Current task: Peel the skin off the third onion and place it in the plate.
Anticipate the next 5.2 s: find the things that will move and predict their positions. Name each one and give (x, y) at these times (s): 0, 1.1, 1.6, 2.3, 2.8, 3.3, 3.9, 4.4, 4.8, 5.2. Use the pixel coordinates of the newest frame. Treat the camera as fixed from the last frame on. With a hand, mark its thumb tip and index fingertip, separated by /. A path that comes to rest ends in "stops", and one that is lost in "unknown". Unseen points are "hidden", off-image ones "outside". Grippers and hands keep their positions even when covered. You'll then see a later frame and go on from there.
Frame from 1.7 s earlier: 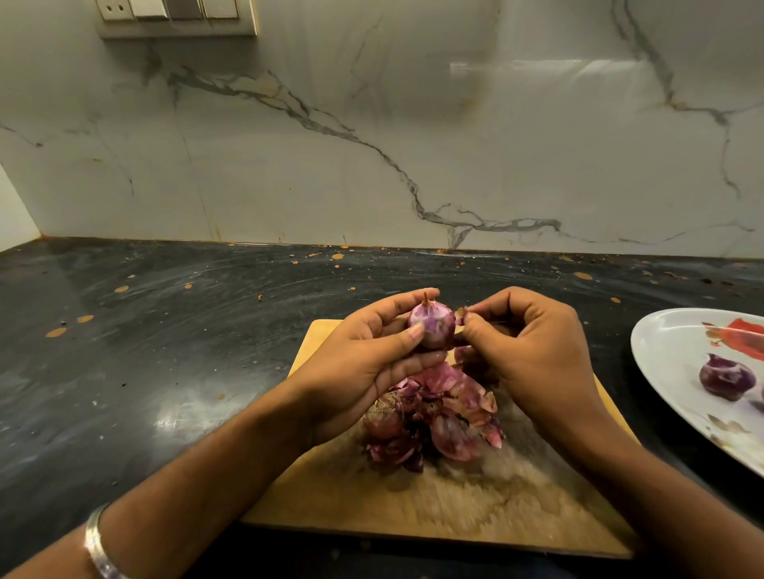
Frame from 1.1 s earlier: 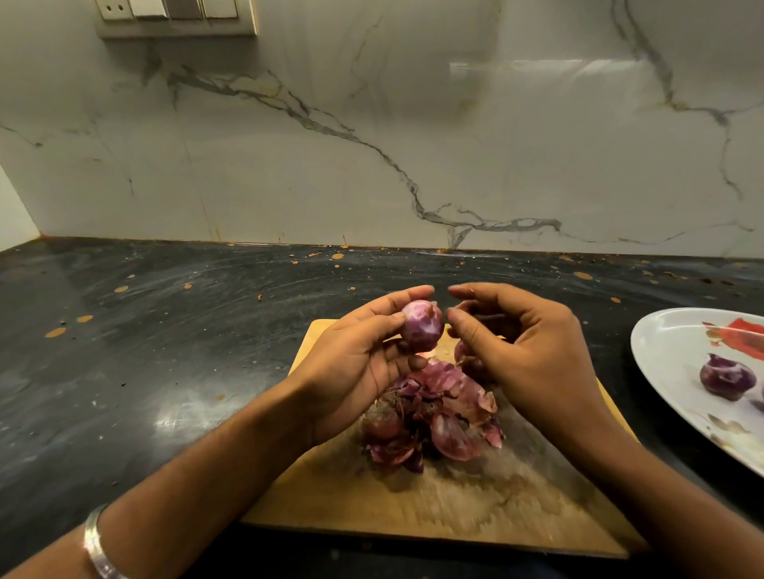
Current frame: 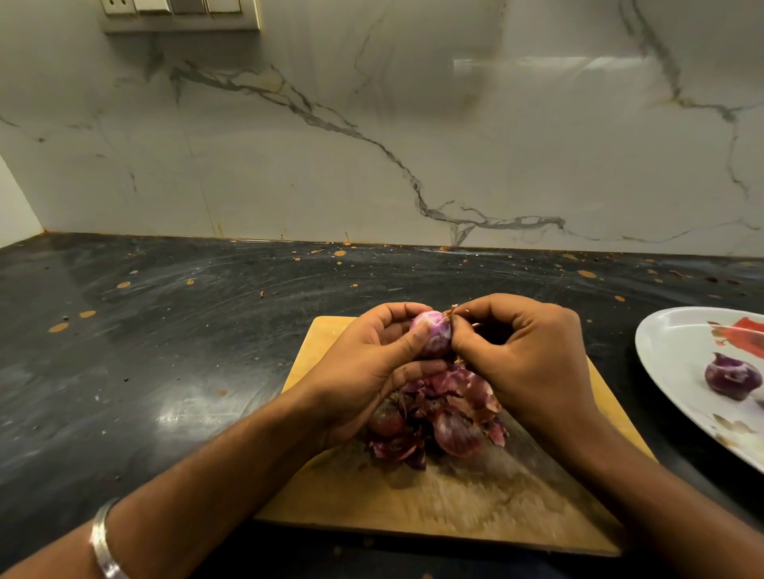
small red onion: (432, 332) (431, 328) (429, 325) (432, 332) (434, 329) (419, 315) (418, 316) (420, 323) stops
left hand: (426, 328)/(433, 315) (431, 330)/(439, 306) (416, 318)/(433, 304) (426, 327)/(439, 309) (423, 324)/(442, 299) (420, 326)/(421, 291) (420, 326)/(424, 296) (431, 337)/(426, 306) (438, 349)/(430, 312) (432, 344)/(424, 312)
right hand: (452, 320)/(447, 315) (453, 322)/(456, 327) (461, 314)/(454, 307) (450, 320)/(444, 318) (465, 311)/(459, 315) (473, 317)/(472, 321) (452, 321)/(445, 310) (446, 318)/(440, 312) (447, 322)/(445, 328) (447, 318)/(440, 325)

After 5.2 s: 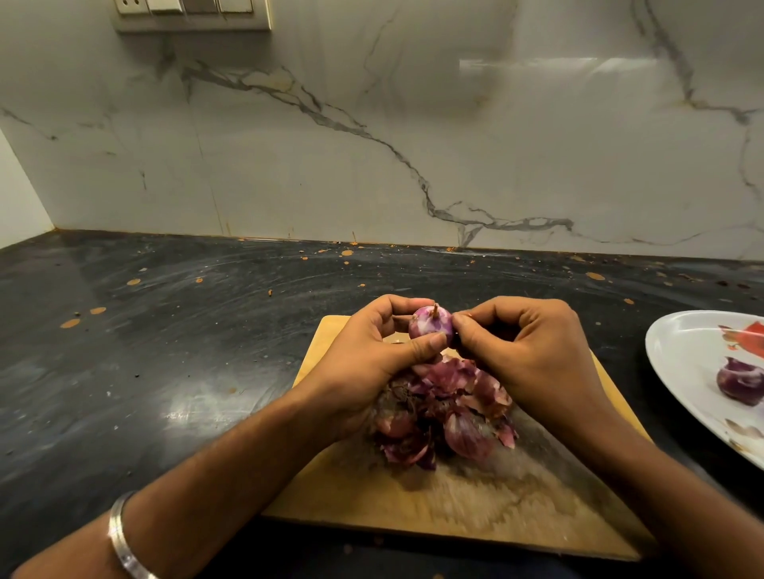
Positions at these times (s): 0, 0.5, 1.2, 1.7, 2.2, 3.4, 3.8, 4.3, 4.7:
small red onion: (432, 326) (431, 329) (435, 333) (429, 310) (426, 312) (430, 329) (432, 333) (429, 307) (422, 307)
left hand: (442, 344)/(433, 313) (443, 352)/(435, 316) (452, 358)/(441, 320) (422, 316)/(431, 290) (432, 326)/(431, 289) (451, 358)/(438, 312) (455, 362)/(443, 314) (422, 309)/(437, 297) (405, 302)/(428, 293)
right hand: (458, 318)/(451, 325) (454, 319)/(450, 337) (458, 325)/(462, 338) (472, 320)/(472, 326) (465, 327)/(450, 326) (454, 320)/(449, 327) (457, 325)/(454, 334) (473, 319)/(474, 326) (466, 337)/(455, 340)

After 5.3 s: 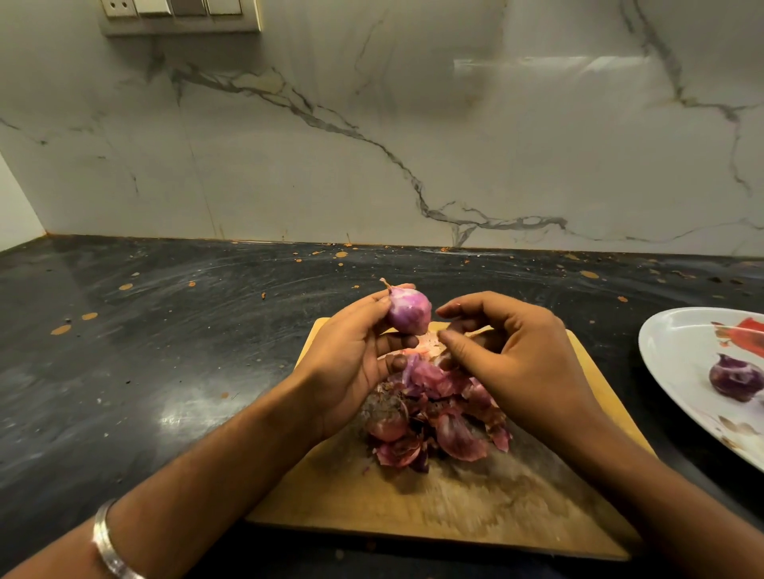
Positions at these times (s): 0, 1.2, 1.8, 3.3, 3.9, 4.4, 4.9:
small red onion: (408, 310) (427, 314) (424, 314) (425, 326) (424, 325) (422, 324) (426, 331)
left hand: (392, 299)/(419, 291) (430, 334)/(432, 289) (433, 337)/(430, 298) (430, 341)/(429, 308) (428, 335)/(439, 304) (421, 324)/(435, 313) (418, 311)/(447, 333)
right hand: (445, 335)/(437, 312) (447, 321)/(445, 300) (440, 329)/(444, 304) (437, 342)/(445, 328) (429, 354)/(440, 331) (435, 349)/(443, 336) (437, 347)/(443, 342)

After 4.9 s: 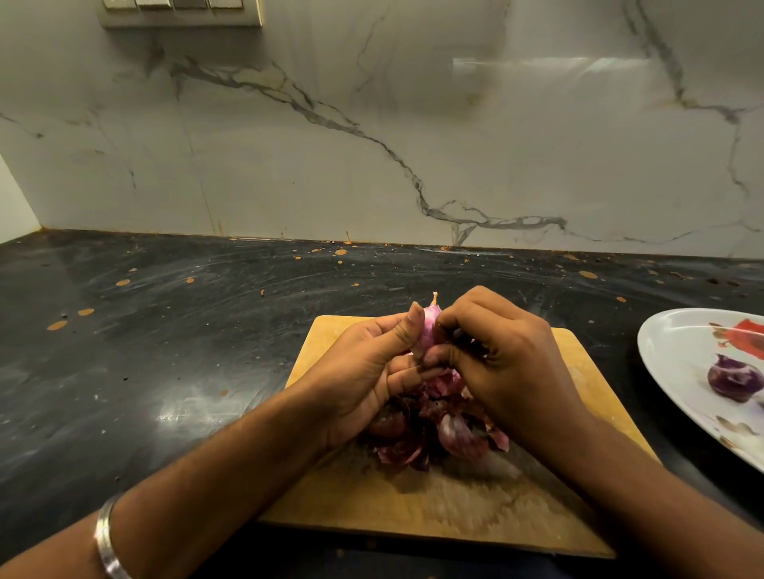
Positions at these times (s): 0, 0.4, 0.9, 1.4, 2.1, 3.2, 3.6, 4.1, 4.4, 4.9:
small red onion: (427, 330) (422, 325) (419, 309) (425, 317) (430, 326) (443, 330) (438, 321) (428, 315) (429, 324) (432, 330)
left hand: (420, 310)/(449, 331) (404, 296)/(447, 327) (398, 290)/(428, 307) (417, 315)/(428, 295) (435, 335)/(434, 308) (439, 332)/(455, 298) (425, 319)/(442, 290) (423, 322)/(433, 288) (433, 342)/(438, 299) (438, 352)/(444, 309)
right hand: (439, 345)/(444, 341) (440, 338)/(446, 336) (433, 335)/(444, 317) (451, 315)/(438, 312) (452, 325)/(447, 330) (466, 302)/(458, 316) (478, 307)/(461, 296) (445, 312)/(451, 304) (453, 315)/(443, 312) (452, 321)/(451, 328)

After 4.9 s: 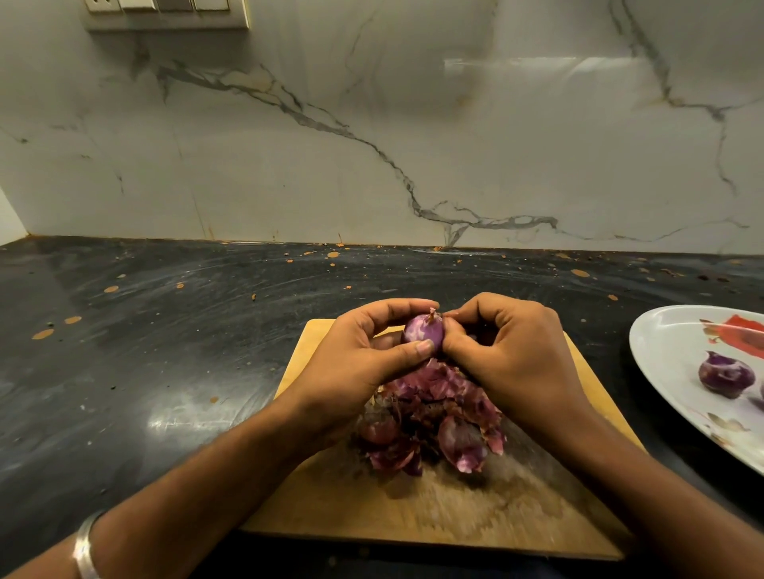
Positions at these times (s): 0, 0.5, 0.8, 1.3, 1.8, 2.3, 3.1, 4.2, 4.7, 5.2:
small red onion: (424, 333) (422, 321) (419, 325) (423, 333) (420, 320) (416, 316) (401, 309) (421, 327) stops
left hand: (429, 355)/(435, 312) (420, 336)/(427, 299) (425, 340)/(429, 298) (434, 356)/(435, 310) (419, 333)/(430, 299) (413, 320)/(428, 292) (390, 304)/(404, 288) (425, 337)/(425, 304) (429, 341)/(430, 308) (426, 339)/(434, 309)
right hand: (444, 323)/(442, 331) (442, 314)/(438, 316) (443, 316)/(431, 319) (442, 324)/(434, 326) (448, 323)/(434, 309) (441, 327)/(433, 306) (435, 331)/(427, 310) (440, 324)/(431, 303) (442, 329)/(431, 307) (451, 327)/(439, 309)

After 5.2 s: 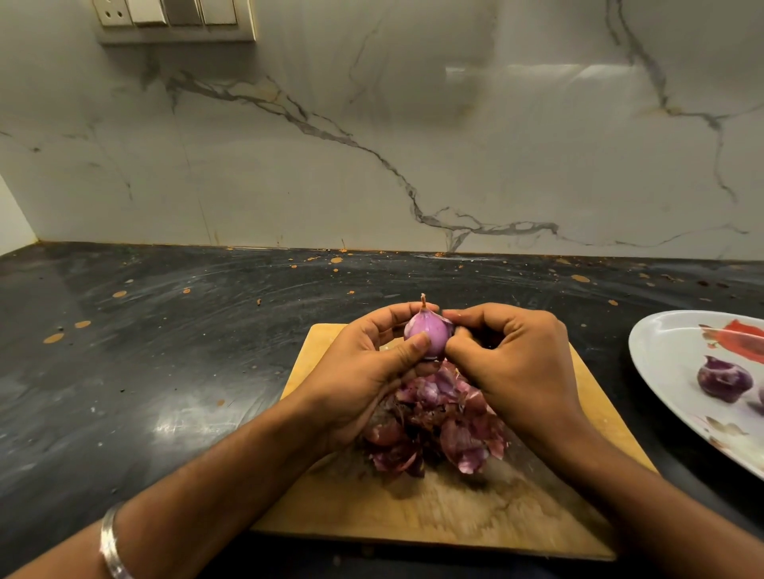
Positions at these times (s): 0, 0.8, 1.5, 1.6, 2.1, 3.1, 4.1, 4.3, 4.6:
left hand: (428, 343)/(436, 314) (425, 337)/(436, 308) (434, 348)/(437, 305) (432, 346)/(436, 303) (430, 343)/(439, 302) (411, 324)/(421, 295) (423, 331)/(437, 306) (426, 336)/(445, 310) (429, 338)/(447, 314)
right hand: (452, 332)/(440, 313) (449, 314)/(438, 317) (449, 319)/(439, 321) (451, 317)/(441, 322) (448, 317)/(435, 310) (475, 304)/(460, 301) (423, 351)/(437, 316) (423, 357)/(440, 320) (421, 363)/(446, 331)

